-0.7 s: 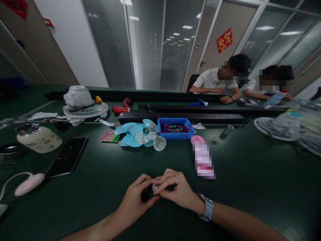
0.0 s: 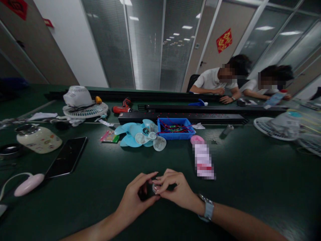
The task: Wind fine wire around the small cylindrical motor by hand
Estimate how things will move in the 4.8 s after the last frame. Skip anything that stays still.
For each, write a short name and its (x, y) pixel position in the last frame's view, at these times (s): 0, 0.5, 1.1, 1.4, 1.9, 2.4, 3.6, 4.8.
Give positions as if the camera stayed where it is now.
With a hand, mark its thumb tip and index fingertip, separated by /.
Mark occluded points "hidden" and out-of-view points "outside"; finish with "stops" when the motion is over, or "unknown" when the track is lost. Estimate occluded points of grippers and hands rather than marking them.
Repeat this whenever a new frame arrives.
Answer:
left hand: (156, 194)/(158, 175) (157, 195)/(159, 177) (157, 195)/(161, 186) (157, 196)/(161, 184) (158, 195)/(161, 183) (158, 195)/(161, 185) (157, 195)/(161, 188) (157, 195)/(161, 189)
right hand: (154, 194)/(156, 195) (154, 193)/(156, 194) (156, 188)/(165, 202) (166, 177)/(171, 189) (174, 177)/(178, 184) (173, 179)/(177, 184) (154, 189)/(160, 191) (158, 190)/(158, 191)

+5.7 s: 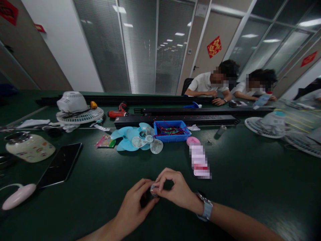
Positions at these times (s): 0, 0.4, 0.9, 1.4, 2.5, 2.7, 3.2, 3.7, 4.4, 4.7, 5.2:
right hand: (153, 191)/(159, 192) (156, 192)/(156, 193) (164, 176)/(167, 179) (171, 178)/(170, 178) (152, 192)/(158, 195) (150, 192)/(159, 193) (155, 194)/(159, 196) (151, 192)/(163, 194) (155, 195)/(162, 196) (154, 193)/(163, 193) (152, 191)/(164, 193)

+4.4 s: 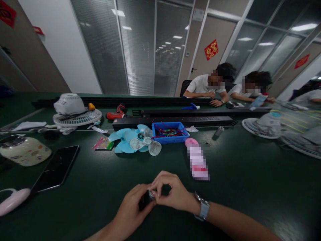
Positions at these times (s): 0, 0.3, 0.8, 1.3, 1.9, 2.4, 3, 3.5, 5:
right hand: (153, 197)/(160, 199) (152, 196)/(161, 196) (150, 193)/(162, 195) (152, 196)/(162, 199) (150, 195)/(164, 197) (151, 195)/(164, 198) (161, 181)/(173, 188) (167, 178)/(175, 186) (150, 195)/(162, 200)

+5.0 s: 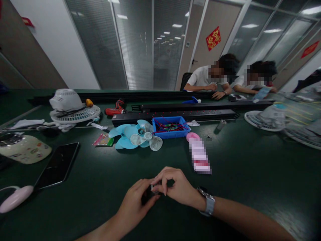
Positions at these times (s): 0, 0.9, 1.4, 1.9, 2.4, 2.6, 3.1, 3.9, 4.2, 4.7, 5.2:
right hand: (152, 191)/(165, 195) (155, 187)/(159, 192) (153, 190)/(161, 188) (152, 189)/(160, 189) (157, 189)/(161, 191) (154, 191)/(163, 189) (155, 191)/(162, 193) (154, 191)/(164, 189) (153, 189)/(164, 190) stops

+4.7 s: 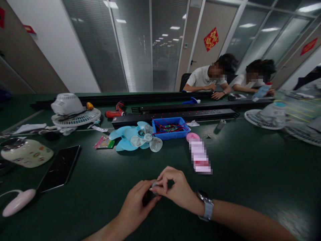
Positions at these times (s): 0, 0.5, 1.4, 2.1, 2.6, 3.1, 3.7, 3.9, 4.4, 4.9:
right hand: (153, 189)/(165, 193) (156, 192)/(165, 194) (154, 197)/(165, 189) (171, 172)/(179, 174) (171, 175)/(175, 177) (164, 180)/(173, 184) (155, 190)/(167, 197) (153, 191)/(166, 196) (153, 192)/(161, 192) (156, 192)/(164, 194)

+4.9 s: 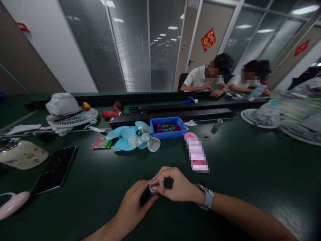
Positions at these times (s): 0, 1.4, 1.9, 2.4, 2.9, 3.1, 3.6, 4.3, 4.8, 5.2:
right hand: (154, 191)/(161, 193) (152, 193)/(158, 188) (153, 193)/(157, 189) (153, 193)/(154, 187) (155, 190)/(156, 186) (154, 195)/(153, 184) (153, 193)/(154, 183) (153, 196)/(155, 185) (153, 197)/(155, 188) (152, 197)/(152, 190)

